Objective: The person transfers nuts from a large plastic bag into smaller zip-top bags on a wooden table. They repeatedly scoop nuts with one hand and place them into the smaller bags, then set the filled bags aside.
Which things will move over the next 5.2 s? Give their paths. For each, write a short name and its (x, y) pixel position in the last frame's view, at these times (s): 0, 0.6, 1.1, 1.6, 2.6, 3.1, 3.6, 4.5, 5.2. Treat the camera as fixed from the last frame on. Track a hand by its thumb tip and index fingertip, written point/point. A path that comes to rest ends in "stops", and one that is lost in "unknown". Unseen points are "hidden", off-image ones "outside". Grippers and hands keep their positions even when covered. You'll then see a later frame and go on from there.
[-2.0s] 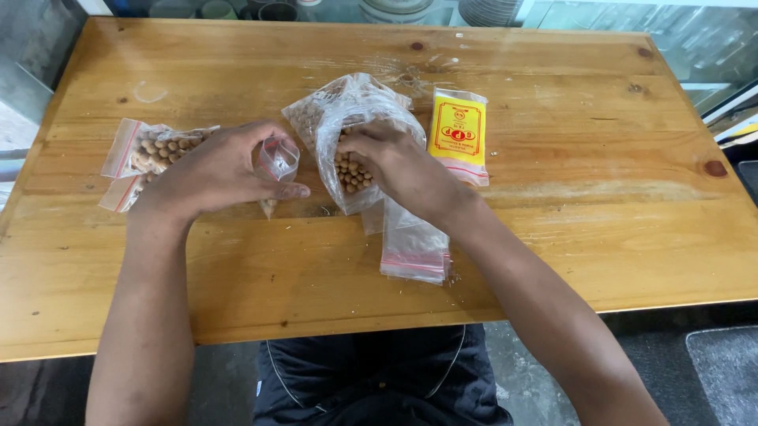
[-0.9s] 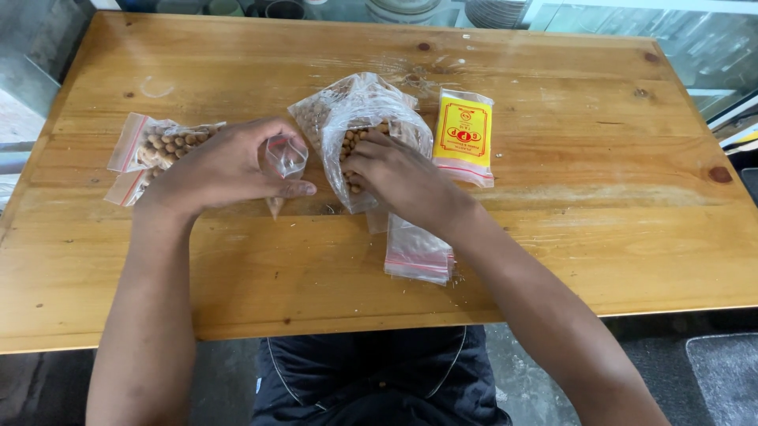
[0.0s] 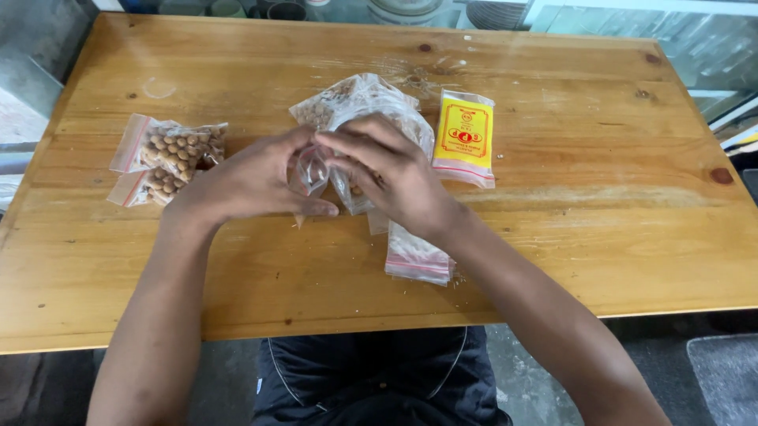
small clear zip-top bag with red seal: (308, 179) (303, 179) (300, 172) (301, 171) (303, 175) (305, 172) (304, 168) (302, 169) (291, 168)
left hand: (335, 216)/(342, 158) (323, 205)/(322, 165) (321, 200)/(314, 149) (323, 199)/(310, 145) (329, 205)/(309, 167) (332, 204)/(312, 172) (328, 198)/(302, 171) (336, 205)/(305, 171) (304, 195)/(323, 156)
right hand: (329, 169)/(320, 133) (361, 157)/(347, 145) (349, 180)/(348, 167) (357, 184)/(350, 169) (364, 165)/(350, 163) (356, 172)/(333, 127) (343, 158)/(356, 160) (354, 183)/(349, 180) (371, 201)/(349, 148)

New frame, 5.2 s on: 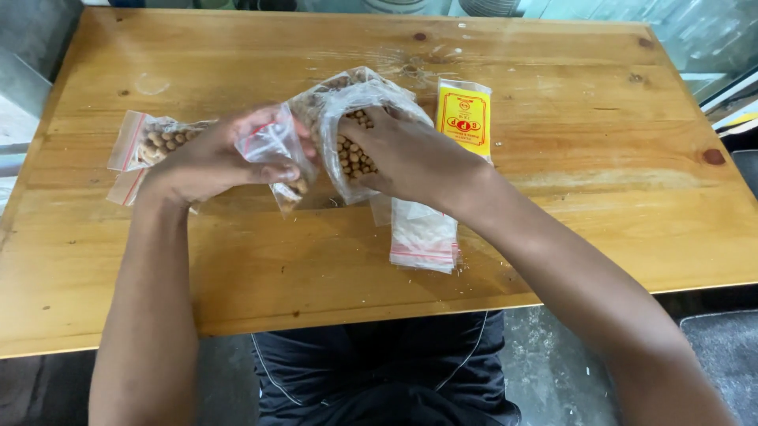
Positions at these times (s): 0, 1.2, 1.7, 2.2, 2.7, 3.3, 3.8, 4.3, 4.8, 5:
left hand: (293, 181)/(311, 141) (305, 149)/(314, 133) (307, 152)/(295, 121) (307, 153)/(300, 123) (316, 159)/(297, 135) (317, 157)/(296, 134) (303, 145)/(297, 129) (332, 172)/(322, 146) (314, 149)/(307, 135) (311, 146)/(304, 132)
right hand: (361, 186)/(337, 133) (362, 174)/(366, 170) (384, 166)/(365, 157) (385, 174)/(371, 162) (393, 162)/(375, 161) (372, 130)/(351, 112) (353, 134)/(341, 124) (334, 130)/(323, 108) (364, 173)/(376, 168) (358, 176)/(337, 151)

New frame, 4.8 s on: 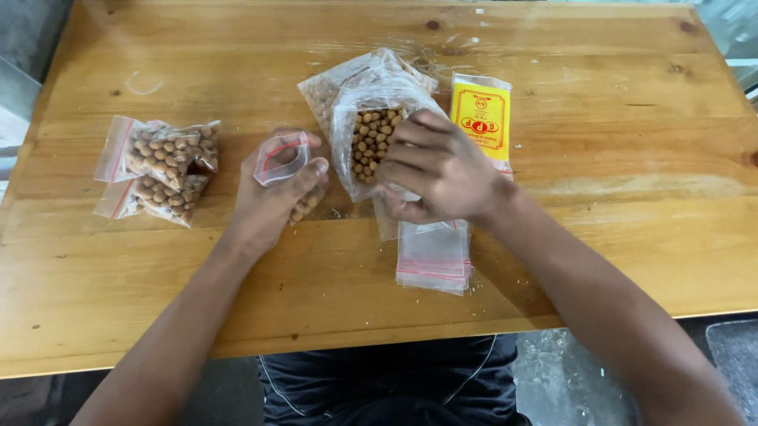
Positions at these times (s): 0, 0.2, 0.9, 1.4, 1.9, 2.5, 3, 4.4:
right hand: (378, 188)/(391, 181) (371, 189)/(349, 163) (352, 169)/(345, 126) (386, 191)/(376, 177) (386, 189)/(382, 194) (396, 150)/(377, 147) (384, 165)/(373, 164) (380, 182)/(377, 181)

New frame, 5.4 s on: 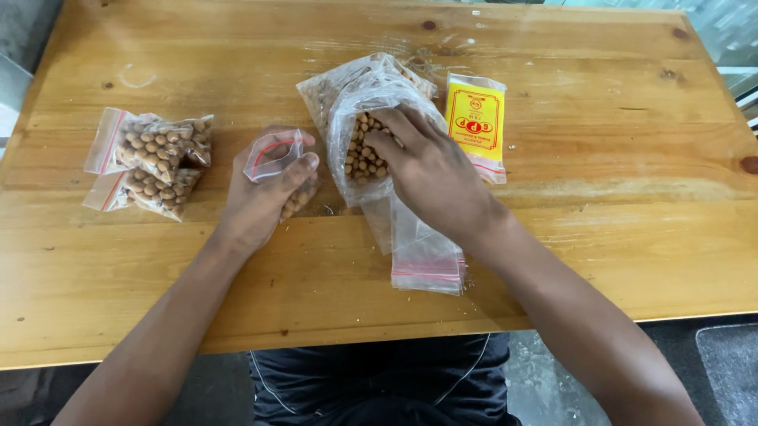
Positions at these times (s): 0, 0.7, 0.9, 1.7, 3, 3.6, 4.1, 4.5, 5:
small clear zip-top bag with red seal: (282, 167) (276, 164) (277, 163) (285, 165) (288, 166) (285, 167) (288, 167) (294, 172) (305, 174)
left hand: (317, 156)/(312, 144) (311, 153)/(307, 138) (313, 157)/(305, 137) (321, 162)/(315, 143) (319, 163)/(316, 145) (320, 163)/(316, 144) (323, 164)/(321, 146) (339, 179)/(320, 150) (345, 181)/(330, 149)
right hand: (384, 149)/(370, 143) (373, 141)/(369, 135) (424, 135)/(413, 157) (362, 172)/(348, 170) (366, 184)/(355, 178) (371, 181)/(361, 175) (361, 188)/(361, 177) (353, 168)/(344, 144) (376, 145)/(367, 144)

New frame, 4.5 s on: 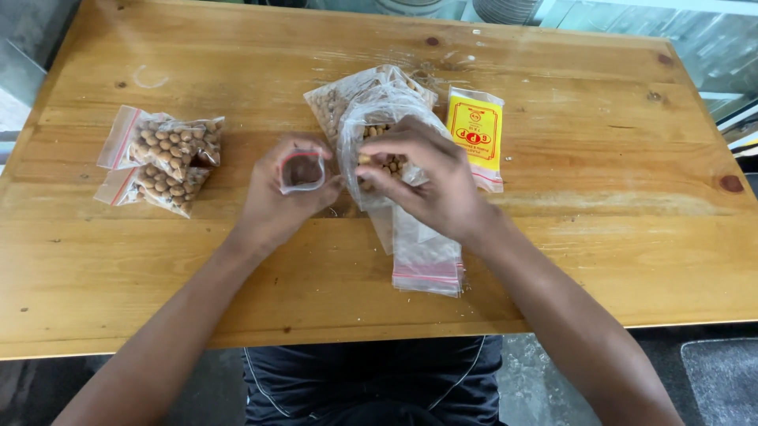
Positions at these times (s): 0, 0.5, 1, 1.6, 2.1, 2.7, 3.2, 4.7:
right hand: (360, 171)/(353, 148) (382, 151)/(373, 149) (404, 185)/(382, 178) (380, 185)/(375, 178) (369, 202)/(363, 190) (382, 164)/(381, 149) (389, 142)/(386, 135) (352, 153)/(326, 140)

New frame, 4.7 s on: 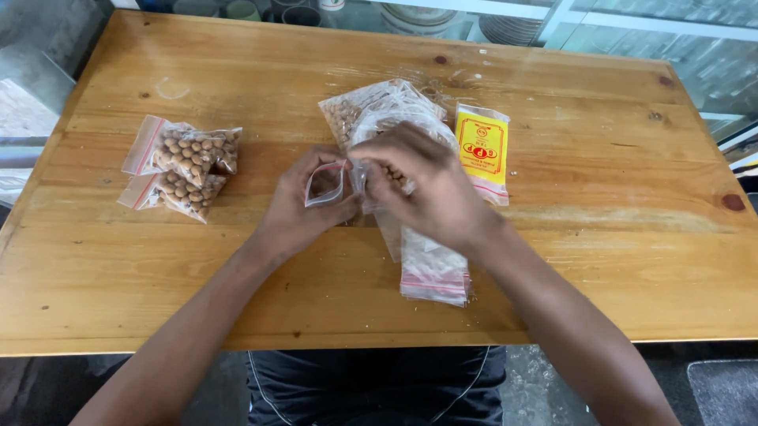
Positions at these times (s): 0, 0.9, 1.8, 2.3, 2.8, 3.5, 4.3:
left hand: (363, 196)/(351, 160) (368, 190)/(354, 165) (365, 186)/(354, 165) (363, 180)/(352, 162) (360, 181)/(351, 159) stops
right hand: (371, 163)/(347, 150) (389, 192)/(378, 144) (415, 174)/(385, 151) (435, 168)/(418, 166) (399, 154)/(384, 136) (378, 167)/(375, 151) (408, 155)/(381, 150)

